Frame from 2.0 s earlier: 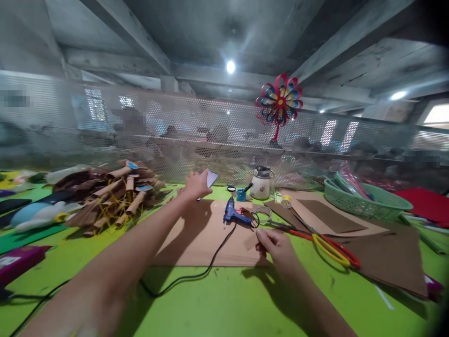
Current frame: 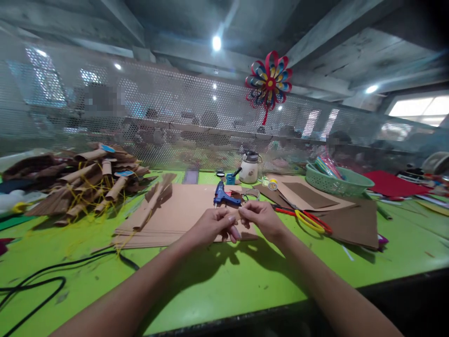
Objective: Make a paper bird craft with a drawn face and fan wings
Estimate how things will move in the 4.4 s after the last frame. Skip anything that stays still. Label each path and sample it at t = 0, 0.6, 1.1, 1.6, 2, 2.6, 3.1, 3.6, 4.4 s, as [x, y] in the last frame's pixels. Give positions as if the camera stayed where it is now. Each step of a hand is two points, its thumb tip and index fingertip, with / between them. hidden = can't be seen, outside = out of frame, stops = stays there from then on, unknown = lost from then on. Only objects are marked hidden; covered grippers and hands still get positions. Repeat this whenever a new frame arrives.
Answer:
small tan paper piece: [235, 214] [238, 217] [235, 222] [223, 216] [221, 210] [225, 203] [198, 181] [205, 186] [209, 186]
large scissors with red and yellow handles: [302, 215] [302, 215] [302, 215] [298, 214] [296, 213] [304, 197] [237, 214] [224, 226] [229, 228]
left hand: [242, 217]/[237, 227] [242, 218]/[233, 228] [238, 218]/[234, 219] [229, 212]/[230, 215] [226, 209]/[228, 212] [226, 202]/[227, 204] [198, 182]/[195, 184] [210, 186]/[205, 192] [215, 188]/[208, 192]
right hand: [241, 210]/[243, 218] [242, 212]/[243, 221] [238, 213]/[240, 225] [287, 204]/[287, 201] [297, 216]/[298, 212] [295, 205]/[295, 189] [222, 211]/[226, 207] [212, 225]/[210, 220] [216, 223]/[215, 216]

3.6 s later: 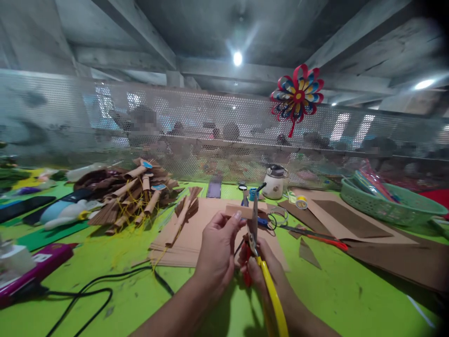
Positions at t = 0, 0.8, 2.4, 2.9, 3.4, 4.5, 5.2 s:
left hand: [244, 213]/[238, 218] [250, 217]/[242, 219] [254, 220]/[245, 220] [254, 220]/[246, 220] [251, 218]/[245, 219] [247, 216]/[247, 219] [243, 213]/[241, 219]
right hand: [246, 257]/[241, 246] [252, 256]/[247, 243] [253, 258]/[246, 244] [256, 256]/[246, 249] [254, 257]/[246, 250] [260, 257]/[248, 251] [262, 257]/[247, 255]

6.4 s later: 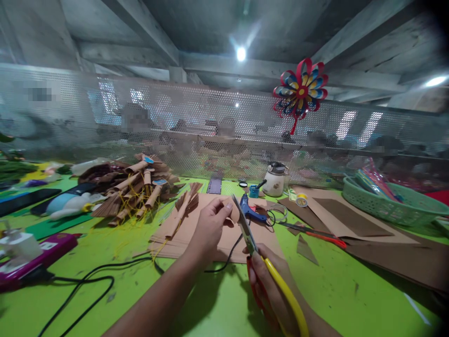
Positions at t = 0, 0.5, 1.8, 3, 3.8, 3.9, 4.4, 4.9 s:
small tan paper piece: [232, 211] [237, 211] [244, 221] [240, 224] [233, 223] [233, 224] [231, 224] [230, 221]
large scissors with red and yellow handles: [255, 254] [260, 247] [263, 248] [265, 253] [263, 254] [263, 255] [262, 257] [269, 248]
left hand: [238, 204]/[232, 213] [243, 208]/[236, 217] [251, 215]/[243, 228] [244, 219]/[238, 229] [239, 216]/[232, 228] [240, 216]/[230, 232] [239, 216]/[226, 231] [237, 214]/[223, 229]
right hand: [251, 252]/[245, 260] [262, 245]/[248, 246] [264, 249]/[249, 248] [270, 255]/[251, 256] [265, 260]/[249, 258] [264, 261]/[249, 257] [262, 265]/[248, 258] [263, 250]/[255, 249]

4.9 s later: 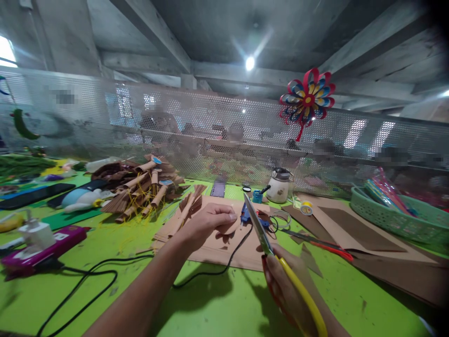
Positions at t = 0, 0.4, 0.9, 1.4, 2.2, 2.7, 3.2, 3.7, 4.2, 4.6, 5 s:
small tan paper piece: [232, 223] [243, 225] [249, 229] [249, 233] [256, 237] [256, 237] [255, 237] [256, 237] [259, 242] [258, 239] [260, 236]
large scissors with red and yellow handles: [270, 253] [277, 238] [323, 280] [330, 283] stops
left hand: [240, 216]/[225, 230] [249, 219]/[240, 232] [254, 222]/[254, 228] [256, 226]/[252, 234] [260, 230]/[253, 237] [262, 232]/[255, 237] [261, 232]/[254, 238] [260, 231]/[255, 237] [266, 237]/[263, 239] [262, 230]/[260, 238] [266, 237]/[262, 235]
right hand: [265, 254]/[256, 253] [273, 241]/[274, 231] [333, 288]/[313, 264] [249, 229]/[254, 243] [262, 241]/[256, 241] [262, 245]/[256, 242] [258, 251]/[256, 244] [259, 249]/[256, 243] [259, 238]/[260, 244] [260, 232]/[261, 239] [265, 231]/[264, 234]

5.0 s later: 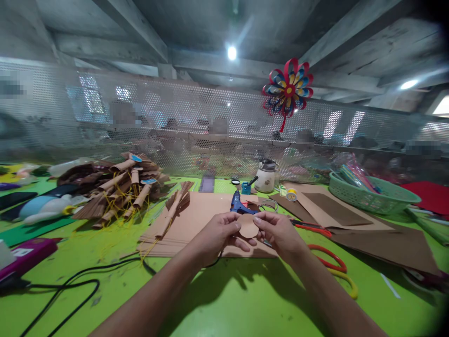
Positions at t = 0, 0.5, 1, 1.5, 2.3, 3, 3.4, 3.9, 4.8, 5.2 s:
small tan paper piece: [248, 226] [244, 224] [245, 230] [242, 227] [243, 233] [253, 243] [250, 254] [249, 259] stops
large scissors with red and yellow handles: [314, 260] [314, 260] [314, 260] [314, 260] [314, 260] [314, 260] [314, 260] [310, 253] [316, 233] [335, 249]
left hand: [253, 225]/[250, 224] [249, 222]/[243, 220] [246, 224]/[248, 229] [248, 226]/[244, 231] [240, 222]/[238, 223] [252, 248]/[249, 246] [253, 285]/[256, 271] [251, 285]/[254, 270] [248, 289]/[253, 274] [251, 294]/[252, 272]
right hand: [252, 220]/[252, 223] [248, 223]/[252, 231] [244, 229]/[248, 237] [251, 216]/[252, 227] [246, 230]/[250, 234] [253, 236]/[256, 240] [253, 247]/[249, 250] [308, 264]/[300, 248] [313, 228]/[309, 229] [250, 184]/[251, 183]

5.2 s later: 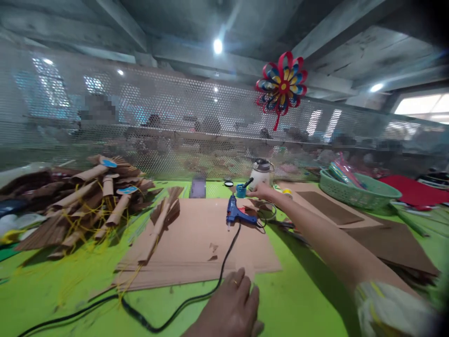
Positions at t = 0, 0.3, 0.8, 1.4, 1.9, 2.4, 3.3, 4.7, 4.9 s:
small blue paint jar: [241, 191] [241, 191] [259, 181] [284, 238] stops
black marker with blue tip: [248, 183] [247, 182] [269, 171] [298, 226] [303, 224] [304, 224] [316, 224] [285, 267] [286, 267]
left hand: [259, 319]/[258, 292] [248, 309]/[253, 297] [257, 320]/[253, 290] [263, 328]/[270, 307] [267, 330]/[272, 308] [267, 328]/[273, 312] unknown
right hand: [247, 188]/[247, 185] [237, 186]/[237, 184] [257, 183]/[257, 181] [285, 243]/[282, 235] [299, 222]/[297, 224] [299, 222]/[297, 226] [326, 213]/[324, 223] [285, 260]/[286, 268] [285, 260]/[286, 268]

